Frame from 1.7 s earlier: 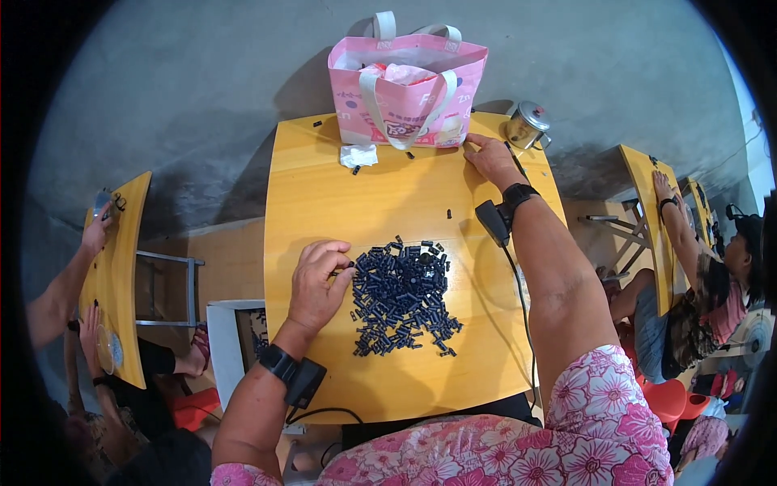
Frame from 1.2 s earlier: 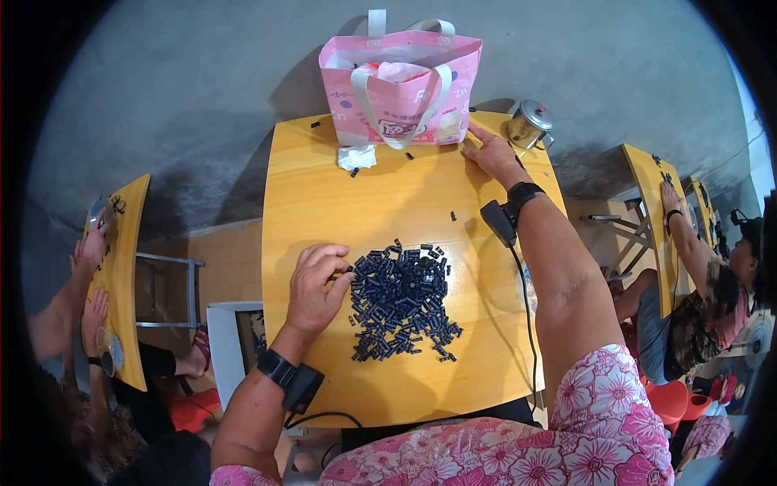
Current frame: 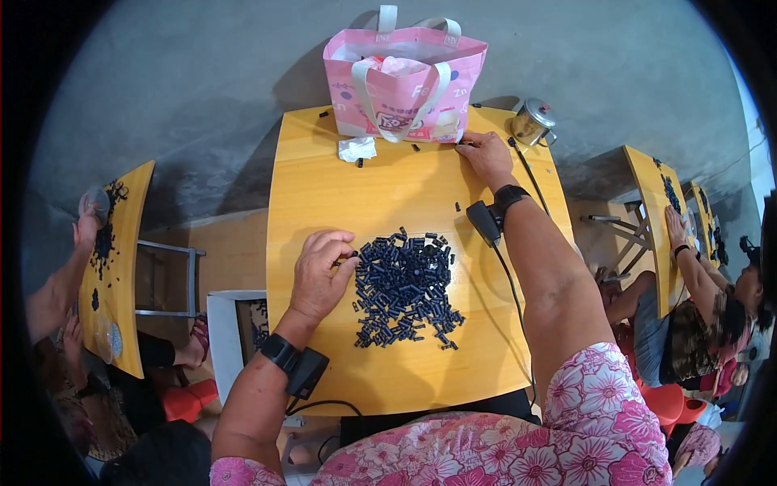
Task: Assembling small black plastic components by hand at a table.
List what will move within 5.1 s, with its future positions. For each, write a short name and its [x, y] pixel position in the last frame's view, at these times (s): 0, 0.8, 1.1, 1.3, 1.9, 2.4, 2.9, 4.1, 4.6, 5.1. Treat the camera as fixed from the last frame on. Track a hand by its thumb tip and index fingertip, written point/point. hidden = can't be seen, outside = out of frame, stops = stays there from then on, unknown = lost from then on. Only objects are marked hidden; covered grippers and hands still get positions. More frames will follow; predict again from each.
small black plastic component: hidden [451, 144] [451, 144] [451, 144] [452, 145] [449, 149] [431, 161] [409, 192] stops
right hand: [457, 147]/[460, 142] [458, 149]/[455, 137] [458, 151]/[455, 134] [455, 153]/[456, 139] [456, 152]/[455, 141] [447, 156]/[443, 141] [435, 158]/[426, 145] [396, 175]/[390, 145] [420, 156]/[410, 141] [395, 173]/[379, 159]

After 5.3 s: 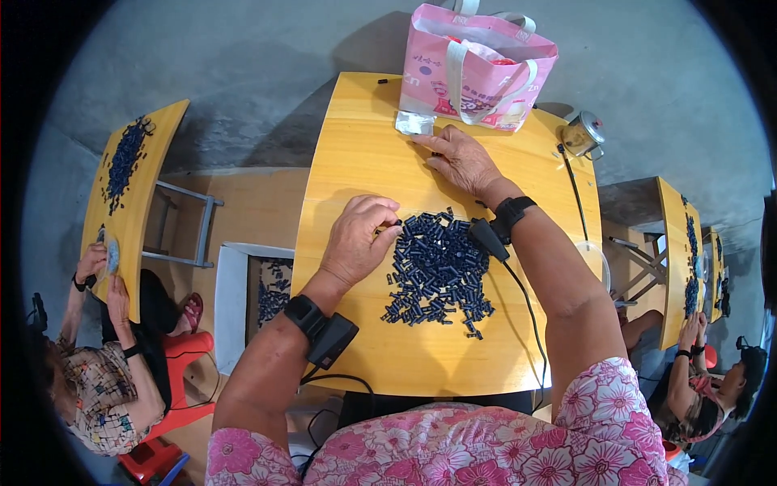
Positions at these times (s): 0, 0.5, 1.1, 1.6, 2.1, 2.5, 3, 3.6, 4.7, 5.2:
small black plastic component: [398, 222] [396, 222] [401, 221] [400, 212] [417, 241] [410, 249] [413, 231] [382, 137] [414, 215] [426, 211]
small black plastic component: [382, 81] [382, 81] [382, 81] [382, 81] [382, 81] [382, 81] [382, 81] [382, 81] [427, 199] [444, 179]
small black plastic component: [414, 139] [428, 154] hidden hidden hidden hidden hidden hidden hidden hidden
left hand: [396, 229]/[391, 224] [396, 227]/[392, 223] [398, 227]/[395, 218] [397, 219]/[393, 214] [413, 247]/[410, 240] [410, 254]/[407, 249] [412, 241]/[408, 234] [379, 145]/[376, 139] [408, 221]/[408, 213] [424, 218]/[421, 211]
right hand: [433, 160]/[420, 141] [445, 154]/[435, 145] [440, 210]/[429, 199] [464, 202]/[448, 191] [472, 225]/[461, 204] [480, 233]/[482, 210] [446, 236]/[449, 196] [460, 252]/[454, 217] [448, 257]/[451, 212] [447, 248]/[449, 210]

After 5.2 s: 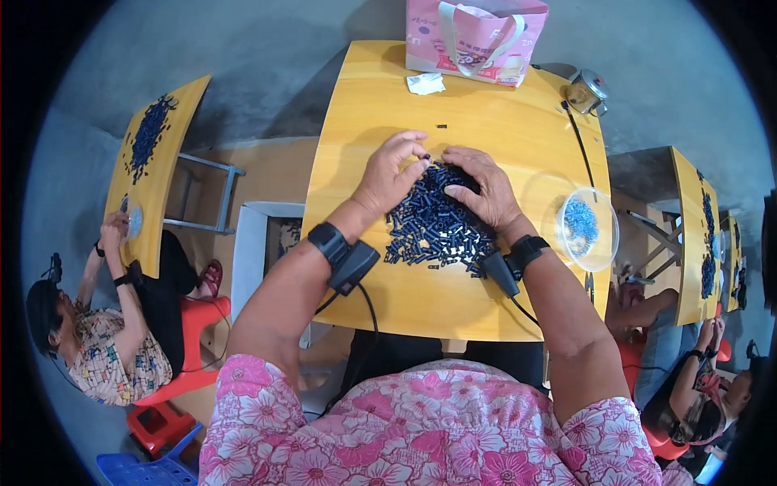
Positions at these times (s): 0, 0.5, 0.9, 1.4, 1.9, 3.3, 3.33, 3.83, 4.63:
small black plastic component: [426, 157] [436, 144] [417, 194] [406, 202] [402, 197] [398, 190] [396, 190] [383, 251] [417, 299]
left hand: [424, 163]/[421, 157] [430, 150]/[432, 144] [415, 201]/[415, 196] [402, 209]/[404, 206] [401, 204]/[398, 200] [398, 199]/[396, 193] [397, 198]/[395, 192] [382, 258]/[379, 253] [412, 303]/[413, 297]
right hand: [448, 192]/[449, 158] [446, 193]/[448, 161] [448, 178]/[443, 157] [467, 178]/[457, 159] [499, 207]/[505, 174] [497, 262]/[498, 242] [497, 264]/[499, 244] [480, 290]/[480, 270] [454, 276]/[457, 257]

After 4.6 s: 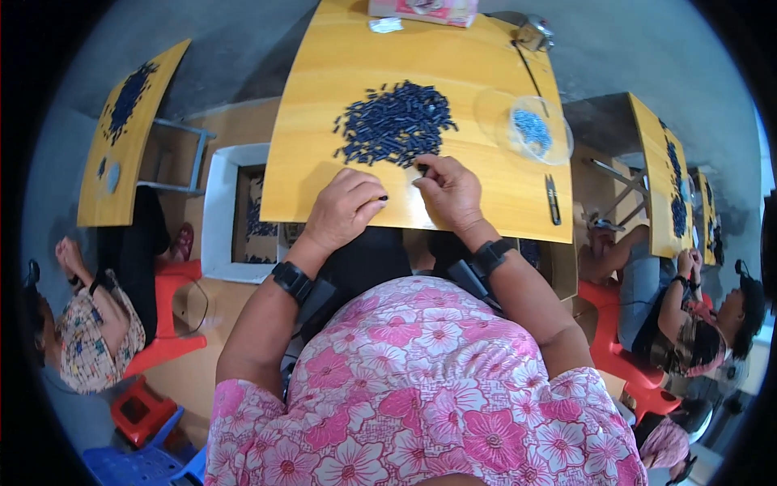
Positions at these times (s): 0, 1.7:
right hand: [418, 183]/[420, 164] [528, 153]/[526, 135]

